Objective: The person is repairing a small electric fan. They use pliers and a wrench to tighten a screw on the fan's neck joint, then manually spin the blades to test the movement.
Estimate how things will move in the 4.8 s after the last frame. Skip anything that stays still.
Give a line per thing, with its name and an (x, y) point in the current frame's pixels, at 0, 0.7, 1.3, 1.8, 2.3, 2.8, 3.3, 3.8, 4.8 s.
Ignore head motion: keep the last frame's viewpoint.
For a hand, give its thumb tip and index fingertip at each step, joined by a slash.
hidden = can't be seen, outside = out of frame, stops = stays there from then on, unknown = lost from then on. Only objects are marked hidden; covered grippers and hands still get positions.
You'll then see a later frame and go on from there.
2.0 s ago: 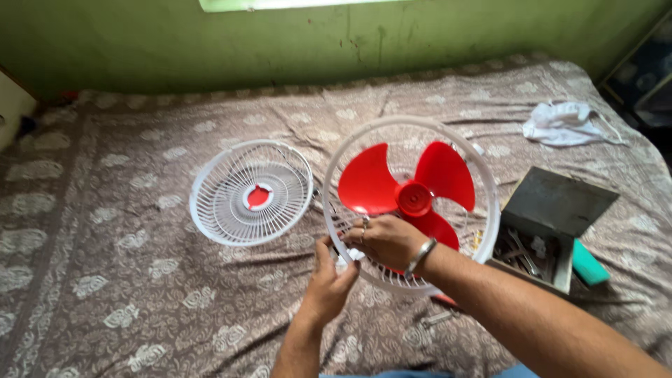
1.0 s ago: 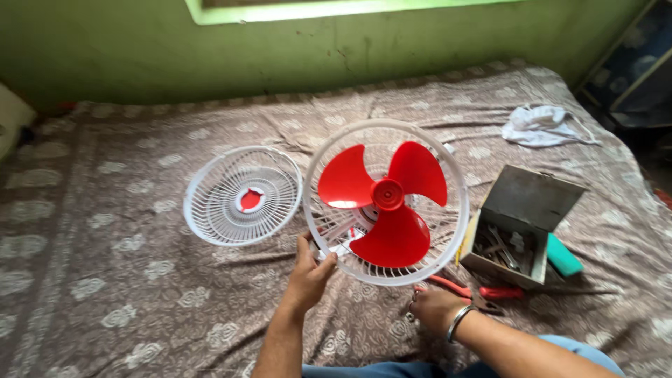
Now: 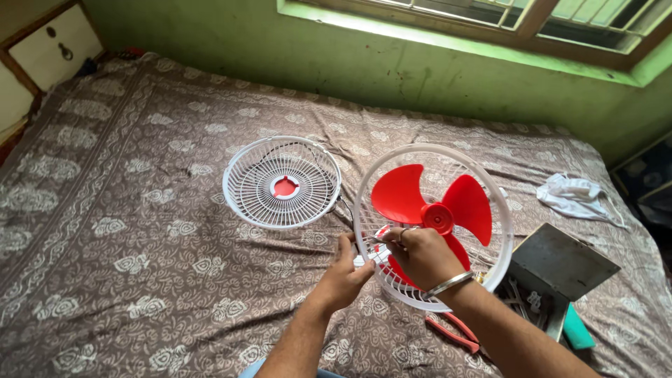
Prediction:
small steel wrench: (380, 242) (371, 244) (378, 251) (369, 229) (432, 254) (599, 295) (583, 321) (581, 304) (559, 306)
red-handled pliers: (459, 335) (459, 335) (459, 335) (459, 335) (459, 335) (459, 335) (480, 346) (451, 346) (342, 280)
left hand: (373, 262)/(360, 237) (372, 260)/(360, 235) (372, 260)/(360, 237) (376, 256)/(360, 238) (371, 258)/(358, 236) (369, 249)/(343, 230) (485, 360)/(482, 335) outside/(458, 364) (359, 275)/(356, 289)
right hand: (389, 243)/(385, 239) (375, 240)/(378, 246) (380, 269)/(376, 245) (363, 211)/(366, 213) (453, 272)/(452, 257) (627, 306)/(628, 301) (620, 308)/(607, 305) (597, 296)/(589, 295) (578, 294)/(569, 294)

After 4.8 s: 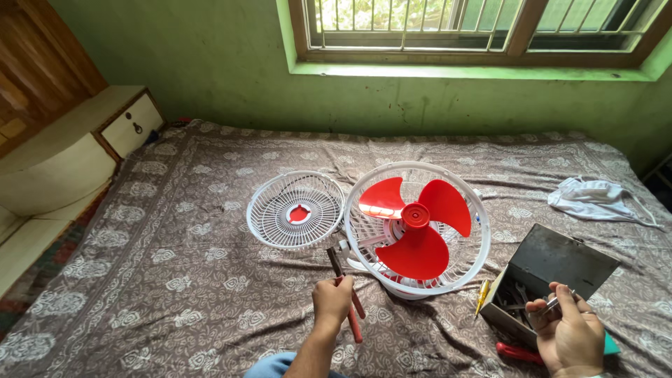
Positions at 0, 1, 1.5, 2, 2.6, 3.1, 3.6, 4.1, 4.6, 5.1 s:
small steel wrench: (553, 303) (552, 304) (551, 305) (550, 307) (550, 307) (534, 308) (485, 278) (460, 262) (433, 245) (403, 226)
left hand: (348, 277)/(348, 292) (363, 284)/(355, 288) (359, 290)/(349, 277) (366, 299)/(353, 284) (368, 290)/(349, 276) (363, 289)/(355, 288) (363, 297)/(356, 284) (367, 300)/(357, 281) (365, 297)/(359, 289) (364, 300)/(361, 291)
right hand: (565, 289)/(557, 289) (561, 289)/(553, 288) (562, 289)/(552, 290) (561, 290)/(551, 290) (562, 290)/(551, 290) (549, 290)/(541, 288) (465, 271)/(471, 271) (466, 278)/(472, 278) (484, 267)/(482, 270) (402, 233)/(407, 214)

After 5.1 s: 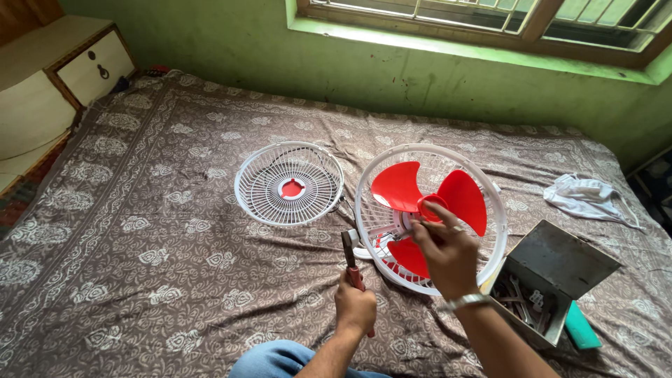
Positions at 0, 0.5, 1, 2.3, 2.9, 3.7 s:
small steel wrench: (420, 218) (370, 219) (367, 216) (384, 229) (372, 215) (367, 213)
right hand: (419, 226)/(425, 206) (373, 206)/(370, 194) (364, 201)/(360, 194) (394, 239)/(395, 224) (372, 197)/(375, 196) (363, 195)/(368, 201)

